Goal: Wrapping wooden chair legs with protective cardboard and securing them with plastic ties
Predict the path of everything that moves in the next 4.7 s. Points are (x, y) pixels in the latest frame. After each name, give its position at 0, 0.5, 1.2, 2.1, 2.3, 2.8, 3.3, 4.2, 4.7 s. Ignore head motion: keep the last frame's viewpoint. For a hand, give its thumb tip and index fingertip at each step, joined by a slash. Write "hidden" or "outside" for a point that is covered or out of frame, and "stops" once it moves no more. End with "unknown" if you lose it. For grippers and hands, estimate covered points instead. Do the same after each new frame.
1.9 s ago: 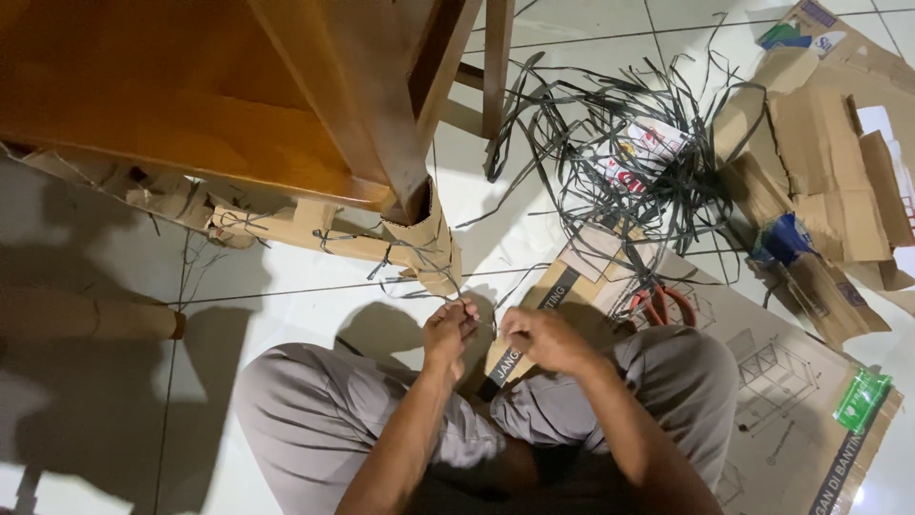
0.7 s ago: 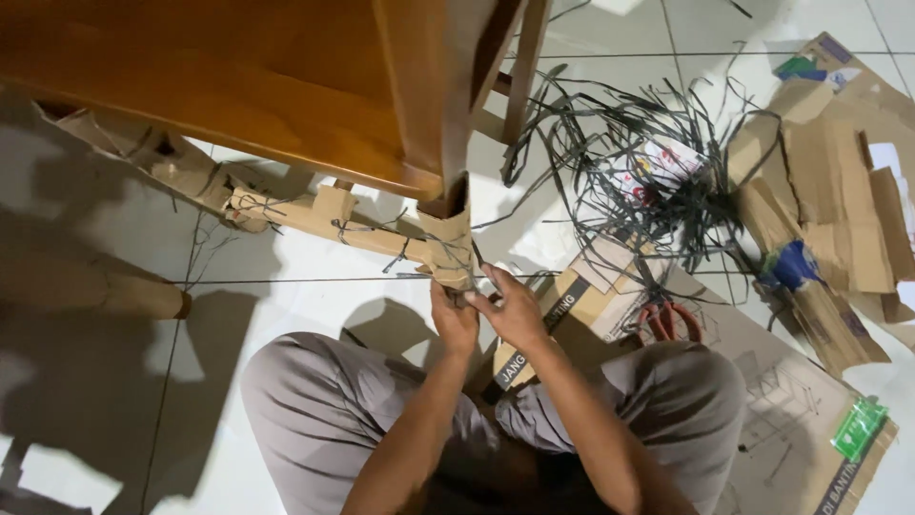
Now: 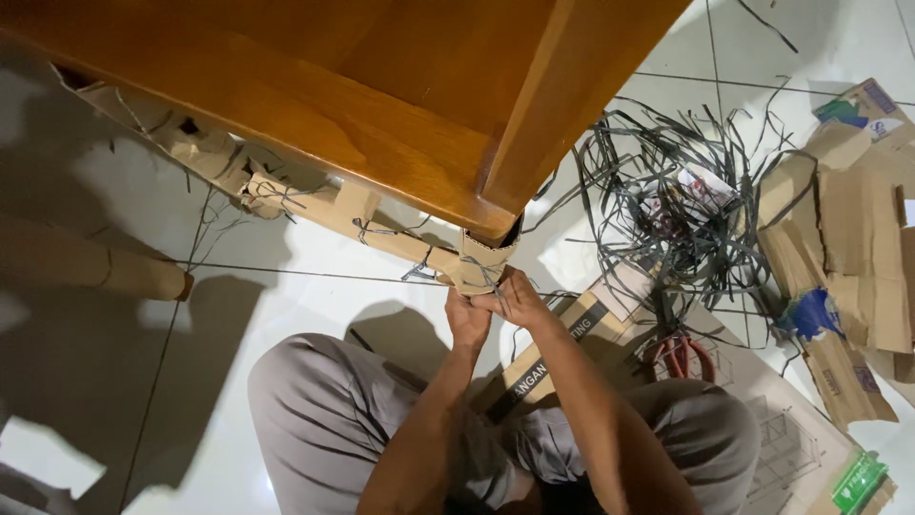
black plastic tie: (486, 298) (487, 296) (482, 297) (472, 304) (471, 304) (481, 306) (479, 317) stops
left hand: (489, 295)/(475, 273) (488, 286)/(474, 264) (479, 293)/(447, 268) (458, 303)/(461, 310) (459, 304)/(460, 311) (465, 308)/(463, 312) (475, 316)/(480, 316) (468, 321)/(478, 322) (461, 316)/(460, 328)
right hand: (470, 299)/(469, 277) (472, 297)/(465, 272) (468, 304)/(464, 281) (463, 295)/(463, 266) (469, 293)/(473, 263) (494, 308)/(491, 309) (487, 346)/(479, 344) (469, 311)/(466, 304) (484, 316)/(474, 309)

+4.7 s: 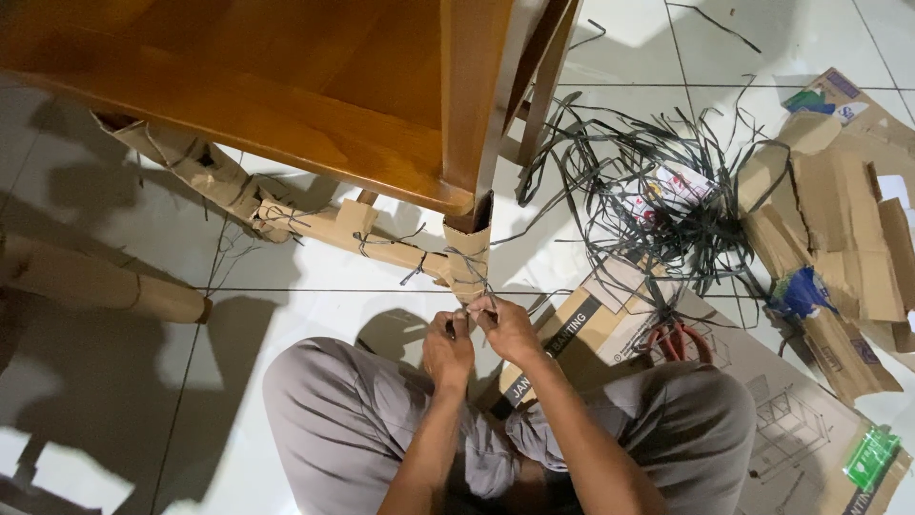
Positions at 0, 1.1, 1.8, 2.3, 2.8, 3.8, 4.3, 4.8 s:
left hand: (456, 313)/(458, 326) (445, 295)/(473, 304) (474, 324)/(482, 332) (454, 312)/(462, 314) (445, 306)/(451, 307) (430, 299)/(433, 301) (451, 301)/(460, 302) (452, 299)/(463, 304)
right hand: (478, 313)/(470, 308) (476, 315)/(477, 308) (483, 319)/(480, 313) (504, 317)/(503, 318) (507, 290)/(508, 292) (505, 269)/(504, 277) (501, 299)/(497, 300) (484, 310)/(486, 304)

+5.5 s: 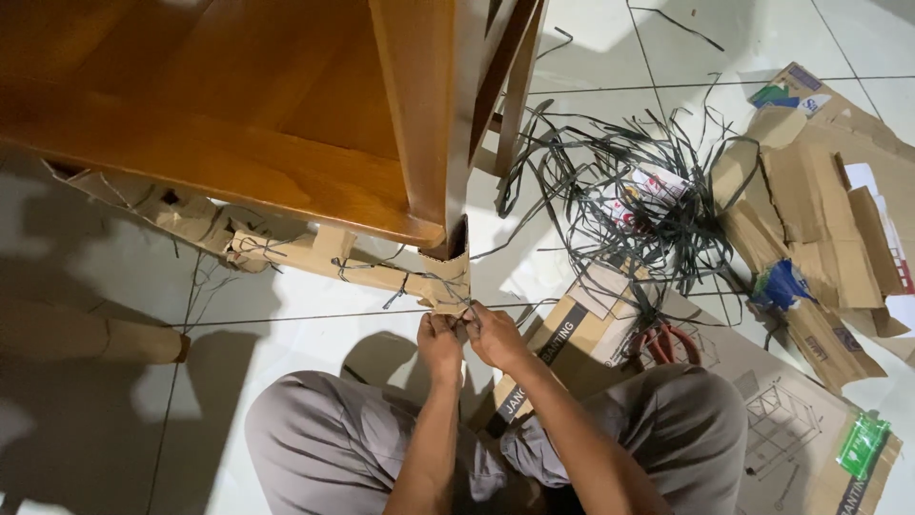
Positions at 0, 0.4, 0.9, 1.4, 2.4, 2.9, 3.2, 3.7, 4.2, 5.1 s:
left hand: (436, 314)/(450, 321) (437, 317)/(448, 330) (439, 315)/(448, 330) (444, 332)/(453, 342) (457, 324)/(455, 330) (452, 325)/(456, 334) (454, 330)/(458, 336) (451, 327)/(455, 327) stops

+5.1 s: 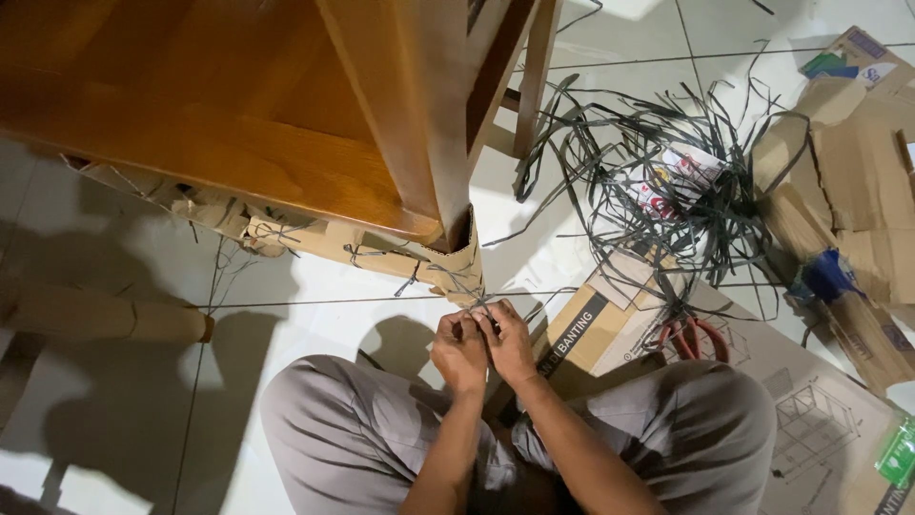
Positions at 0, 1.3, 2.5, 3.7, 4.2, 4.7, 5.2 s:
wooden chair with cardboard-wrapped legs: (322, 112) (322, 112) (322, 112) (314, 80) (324, 77) (259, 90) (274, 98)
black plastic tie: (473, 309) (477, 312) (485, 322) (444, 344) (436, 325) hidden hidden
left hand: (464, 318)/(466, 318) (462, 313)/(462, 308) (461, 311)/(460, 308) (395, 351)/(369, 321) (391, 272)/(368, 253) (320, 254)/(320, 235) (400, 283)/(344, 276)
right hand: (477, 314)/(475, 312) (493, 338)/(492, 325) (513, 344)/(504, 337) (416, 290)/(445, 242) (416, 278)/(454, 240) (341, 279)/(379, 258) (509, 180)/(492, 185)

